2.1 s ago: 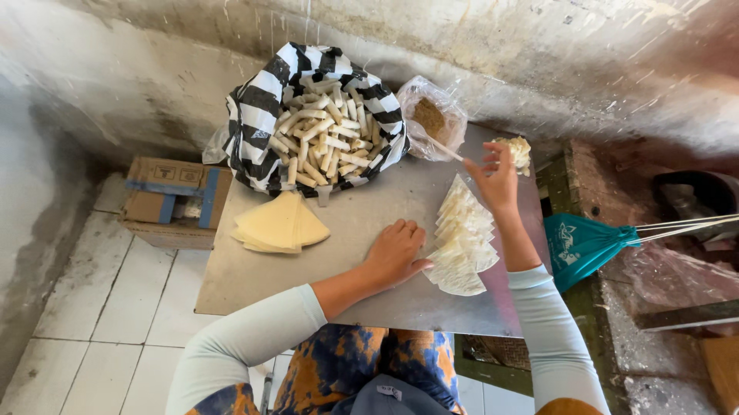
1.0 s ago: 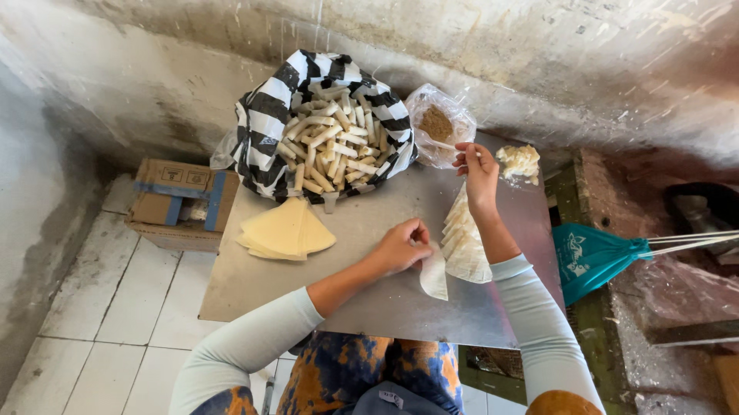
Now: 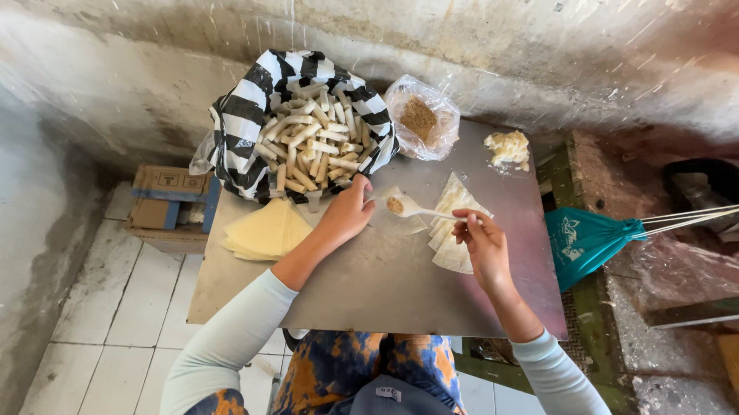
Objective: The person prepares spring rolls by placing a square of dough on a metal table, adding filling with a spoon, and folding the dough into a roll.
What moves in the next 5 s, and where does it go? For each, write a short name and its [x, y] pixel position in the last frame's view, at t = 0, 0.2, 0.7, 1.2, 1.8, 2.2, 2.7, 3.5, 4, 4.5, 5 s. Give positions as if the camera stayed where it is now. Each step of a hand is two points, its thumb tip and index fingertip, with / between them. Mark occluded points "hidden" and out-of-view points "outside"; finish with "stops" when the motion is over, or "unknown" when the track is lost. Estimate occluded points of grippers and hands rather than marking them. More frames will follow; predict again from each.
white plastic spoon: [424, 211] [423, 218] [419, 221] [445, 169] [420, 145] stops
thin spring roll wrapper: [400, 212] [399, 212] [397, 212] [397, 215] [399, 213] [396, 216] [388, 207] [390, 210] [387, 204] stops
left hand: [375, 203]/[367, 188] [374, 206]/[367, 191] [370, 210]/[370, 194] [375, 216]/[375, 195] [385, 229]/[383, 205] [379, 230]/[383, 215] [380, 226]/[382, 223] [379, 221]/[376, 219] [383, 222]/[378, 216] stops
right hand: [473, 216]/[456, 214] [465, 228]/[451, 223] [460, 239]/[450, 232] [477, 191]/[470, 187] [434, 179]/[442, 157] [409, 220]/[421, 207] [400, 223]/[410, 182] [394, 242]/[393, 195] [394, 221]/[390, 195] [394, 213]/[394, 207] [394, 217]/[395, 209]

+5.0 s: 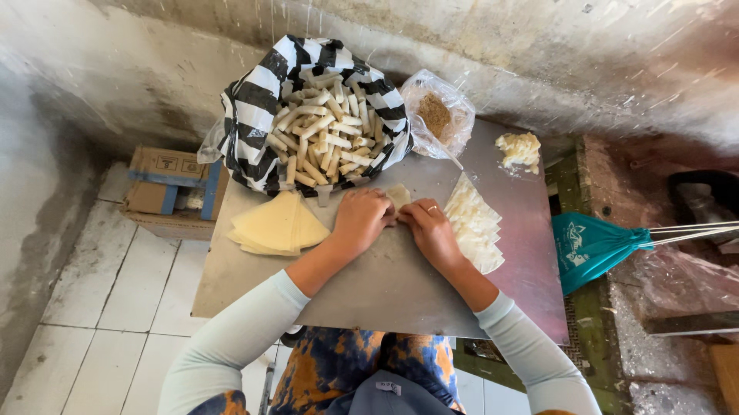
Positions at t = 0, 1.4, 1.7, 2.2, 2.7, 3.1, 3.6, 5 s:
white plastic spoon: [439, 145] [439, 145] [439, 145] [439, 145] [439, 145] [439, 145] hidden [450, 128]
thin spring roll wrapper: [397, 202] [397, 210] [398, 210] [395, 243] [398, 225] [395, 220] hidden hidden
left hand: [394, 221]/[388, 214] [389, 208]/[384, 202] [390, 212]/[388, 211] [391, 239]/[386, 236] [393, 195]/[388, 175] [389, 189]/[385, 170] [434, 272]/[446, 247] [457, 262]/[451, 249]
right hand: [404, 217]/[405, 209] [403, 208]/[406, 201] [403, 221]/[403, 214] [409, 243]/[405, 239] [420, 241]/[404, 210] [404, 237]/[393, 207] [448, 111]/[448, 93] [477, 133]/[470, 132]

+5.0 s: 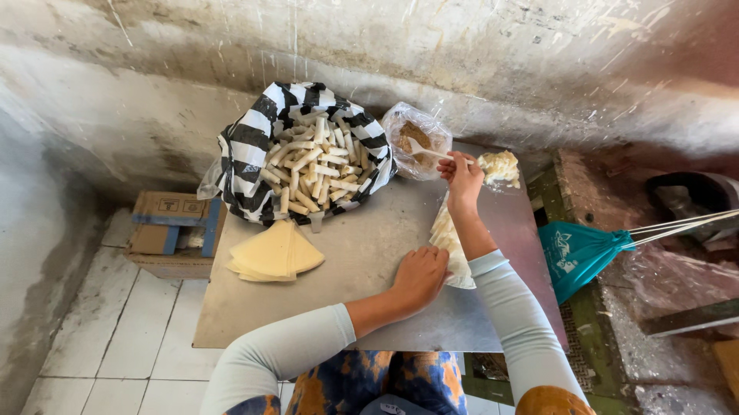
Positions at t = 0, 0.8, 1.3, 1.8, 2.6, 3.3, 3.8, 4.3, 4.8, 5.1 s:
white plastic spoon: [432, 152] [447, 167] [484, 257] [487, 265] [483, 265] [486, 265] [486, 263] [485, 256] stops
thin spring roll wrapper: [462, 273] [462, 273] [462, 273] [455, 263] [455, 263] [456, 263] [444, 265] [349, 277] stops
left hand: [451, 276]/[443, 264] [449, 282]/[439, 262] [443, 277]/[438, 264] [442, 269]/[434, 262] [443, 260]/[435, 246] [437, 261]/[432, 247] [419, 265]/[416, 251] [319, 283]/[314, 270] [378, 280]/[369, 269] [426, 263]/[413, 249]
right hand: [458, 154]/[452, 155] [483, 177]/[474, 177] [522, 265]/[513, 265] [521, 275]/[513, 273] [517, 273]/[508, 269] [519, 274]/[511, 271] [521, 269]/[513, 268] [518, 264]/[510, 263] stops

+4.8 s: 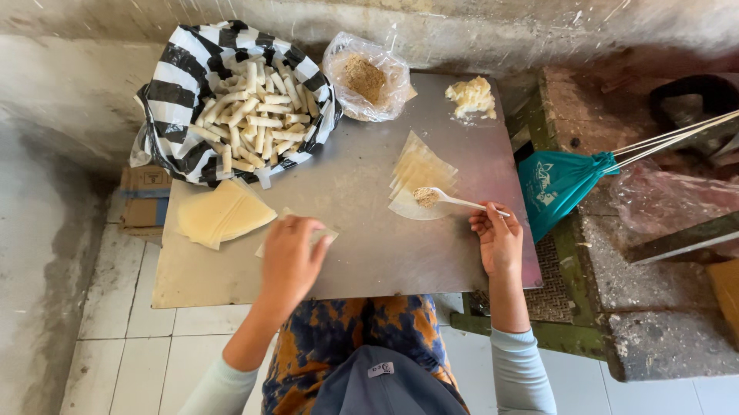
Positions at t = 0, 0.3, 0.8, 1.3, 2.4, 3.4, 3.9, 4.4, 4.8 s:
white plastic spoon: [458, 202] [456, 202] [457, 203] [462, 200] [456, 196] [369, 100] stops
thin spring roll wrapper: [419, 203] [419, 203] [419, 203] [413, 213] [371, 243] [362, 242] [367, 235] [365, 229] [365, 229]
left hand: [329, 237]/[318, 227] [387, 215]/[373, 202] [392, 209]/[385, 202] [379, 219]/[372, 217] [355, 257]/[341, 248] [356, 263]/[348, 244] [358, 266]/[359, 244] [362, 259]/[358, 240] [358, 253]/[362, 242]
right hand: [493, 207]/[485, 206] [490, 207]/[483, 206] [487, 207]/[480, 205] [493, 206]/[485, 204] [493, 209]/[489, 206] [418, 205]/[425, 198] [389, 242]/[398, 228] [376, 264]/[375, 237] [372, 265]/[371, 234]

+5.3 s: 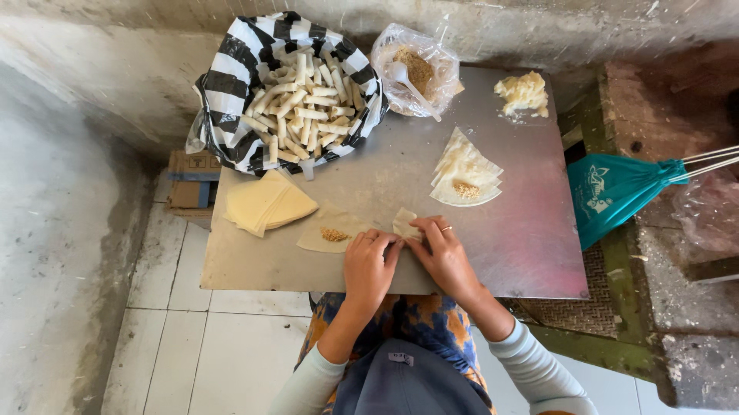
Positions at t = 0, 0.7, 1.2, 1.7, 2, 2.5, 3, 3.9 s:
thin spring roll wrapper: [406, 227] [407, 230] [405, 228] [403, 230] [408, 238] [404, 221] [382, 203] hidden
left hand: [401, 244]/[396, 241] [400, 248]/[396, 244] [399, 234]/[390, 233] [394, 238]/[393, 237] [399, 242]/[390, 239] [346, 235]/[332, 226] [314, 240]/[299, 239] [320, 248]/[309, 248]
right hand: [412, 242]/[415, 224] [422, 243]/[417, 235] [416, 233]/[426, 223] [413, 236]/[411, 229] [418, 240]/[422, 229] [431, 237]/[411, 202] [395, 206]/[385, 185] [372, 228]/[380, 216]

